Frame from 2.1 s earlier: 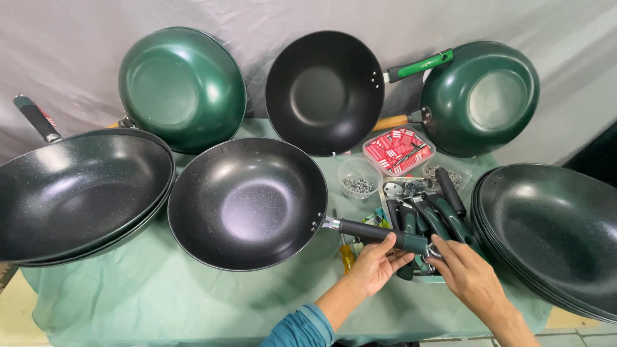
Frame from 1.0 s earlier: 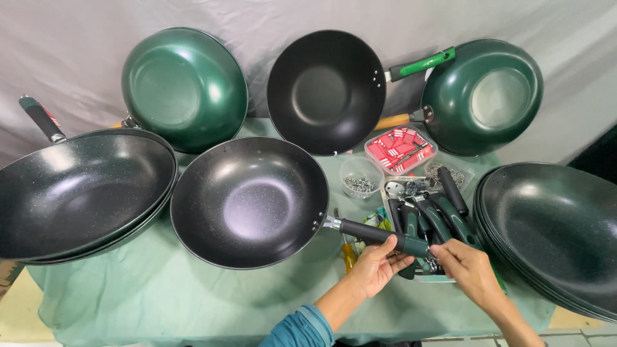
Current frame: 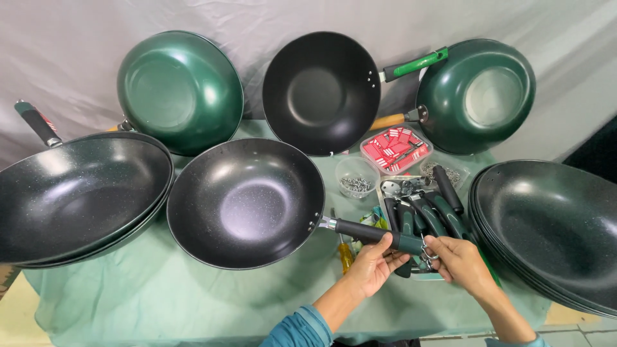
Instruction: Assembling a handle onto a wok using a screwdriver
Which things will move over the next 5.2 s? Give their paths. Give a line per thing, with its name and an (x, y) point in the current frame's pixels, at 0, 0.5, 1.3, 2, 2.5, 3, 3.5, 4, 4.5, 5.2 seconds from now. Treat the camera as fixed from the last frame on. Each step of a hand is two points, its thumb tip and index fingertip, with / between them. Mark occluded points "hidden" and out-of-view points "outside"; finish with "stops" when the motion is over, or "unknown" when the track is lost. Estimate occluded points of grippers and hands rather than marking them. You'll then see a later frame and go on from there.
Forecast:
right hand: (428, 238)/(432, 262) (430, 260)/(428, 245) (429, 261)/(426, 235) (425, 236)/(424, 252) (431, 258)/(430, 241) (422, 237)/(428, 257) (422, 255)/(422, 231) (421, 235)/(423, 257) (419, 260)/(423, 235) (420, 237)/(426, 259)

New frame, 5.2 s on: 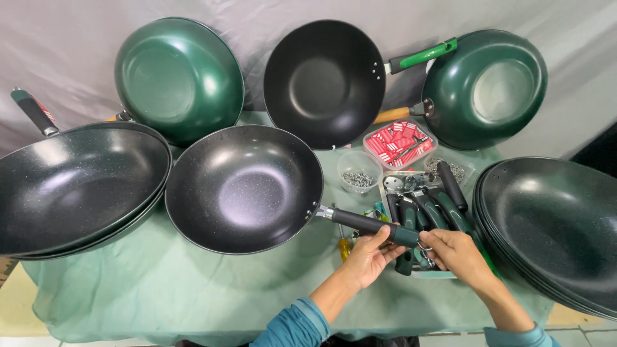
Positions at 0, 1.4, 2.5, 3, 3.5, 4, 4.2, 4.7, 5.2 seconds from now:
left hand: (388, 226)/(398, 226) (385, 226)/(397, 226) (385, 226)/(397, 228) (386, 226)/(397, 227) (385, 226)/(399, 236) (385, 178)/(394, 180) (380, 150)/(386, 148) (377, 146)/(384, 139) (377, 144)/(384, 143)
right hand: (423, 233)/(428, 255) (420, 231)/(415, 255) (418, 251)/(420, 236) (422, 245)/(425, 250) (420, 249)/(417, 247) (416, 215)/(410, 205) (411, 165)/(409, 163) (393, 139)/(387, 134) (388, 147)/(387, 138)

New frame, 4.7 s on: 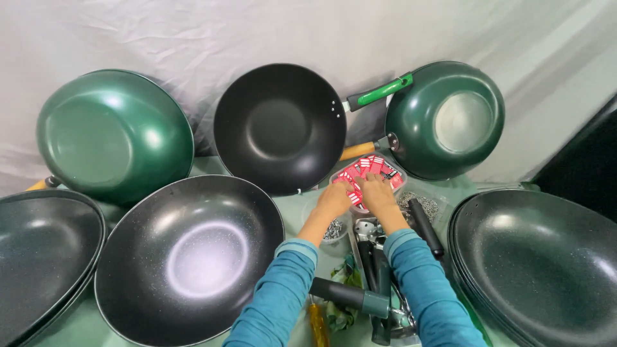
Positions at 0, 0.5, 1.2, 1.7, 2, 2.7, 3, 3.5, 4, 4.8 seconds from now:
red and white striped tag: hidden hidden hidden hidden (372, 204) (370, 232) (364, 230) (359, 226) (360, 221) (322, 294)
left hand: (347, 197)/(354, 188) (347, 197)/(354, 194) (349, 198)/(356, 195) (365, 188)/(365, 187) (369, 207)/(371, 193) (374, 226)/(370, 203) (366, 226)/(371, 210) (358, 223)/(368, 208) (358, 220)/(366, 205) (325, 287)/(331, 258)
right hand: (364, 187)/(357, 182) (360, 196)/(357, 186) (365, 190)/(362, 190) (368, 196)/(365, 197) (409, 201)/(407, 197) (386, 258)/(381, 219) (404, 238)/(396, 232) (422, 202)/(422, 205) (427, 197)/(425, 198) (388, 274)/(386, 273)

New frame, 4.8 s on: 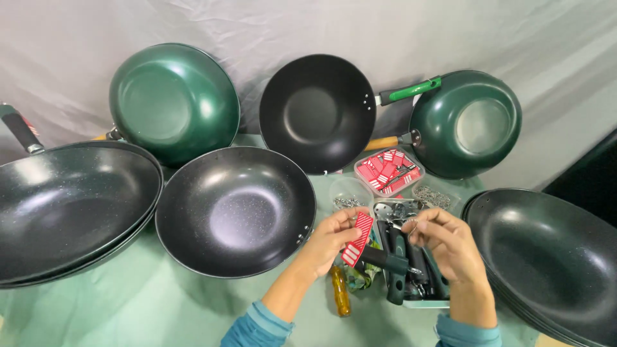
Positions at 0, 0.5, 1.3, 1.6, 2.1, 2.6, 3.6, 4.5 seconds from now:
red and white striped tag: (358, 239) (323, 309) (324, 326) (323, 328) (323, 327) (323, 327) (325, 329) (335, 329)
small metal tag chain: (409, 224) (355, 299) (335, 301) (335, 303) (336, 303) (334, 303) (337, 304) (342, 308)
left hand: (361, 233)/(367, 212) (325, 300)/(338, 280) (328, 310)/(341, 299) (328, 314)/(342, 302) (328, 312)/(339, 299) (327, 314)/(339, 299) (331, 307)/(342, 300) (339, 313)/(339, 311)
right hand: (419, 224)/(417, 224) (364, 302)/(363, 304) (339, 305)/(340, 302) (339, 308)/(337, 301) (337, 312)/(336, 311) (335, 313)/(334, 306) (338, 315)/(337, 307) (346, 317)/(345, 310)

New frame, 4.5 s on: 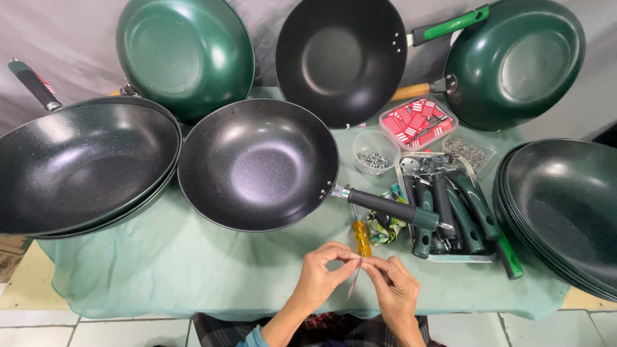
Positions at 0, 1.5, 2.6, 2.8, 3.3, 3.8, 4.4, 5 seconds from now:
red and white striped tag: (355, 278) (361, 262) (418, 271) (416, 255) (419, 252) (421, 249) (431, 255) hidden
small metal tag chain: (362, 258) (361, 258) (410, 246) (421, 250) (423, 243) (430, 243) (440, 236) (449, 232)
left hand: (358, 263)/(359, 261) (360, 263)/(360, 264) (400, 233)/(395, 236) (412, 235)/(405, 238) (413, 234)/(412, 235) (418, 237)/(418, 236) (433, 233)/(431, 228) (444, 226)/(442, 220)
right hand: (365, 267)/(364, 260) (363, 269)/(363, 257) (429, 259)/(426, 249) (442, 260)/(438, 250) (445, 261)/(440, 248) (440, 256)/(438, 245) (445, 238)/(442, 240) (445, 233)/(447, 244)

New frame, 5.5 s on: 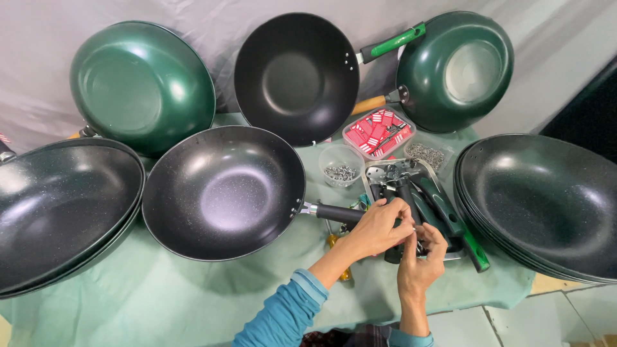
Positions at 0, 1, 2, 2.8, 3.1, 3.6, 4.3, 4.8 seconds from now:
left hand: (407, 225)/(405, 222) (409, 228)/(408, 225) (417, 231)/(413, 227) (416, 235)/(413, 236) (416, 230)/(415, 239) (416, 234)/(419, 235) (412, 228)/(415, 228) (412, 224)/(412, 225)
right hand: (414, 233)/(424, 227) (414, 232)/(423, 225) (426, 239)/(425, 236) (419, 236)/(421, 228) (421, 234)/(423, 229) (427, 234)/(424, 232) (427, 233)/(426, 224) (423, 232)/(439, 219)

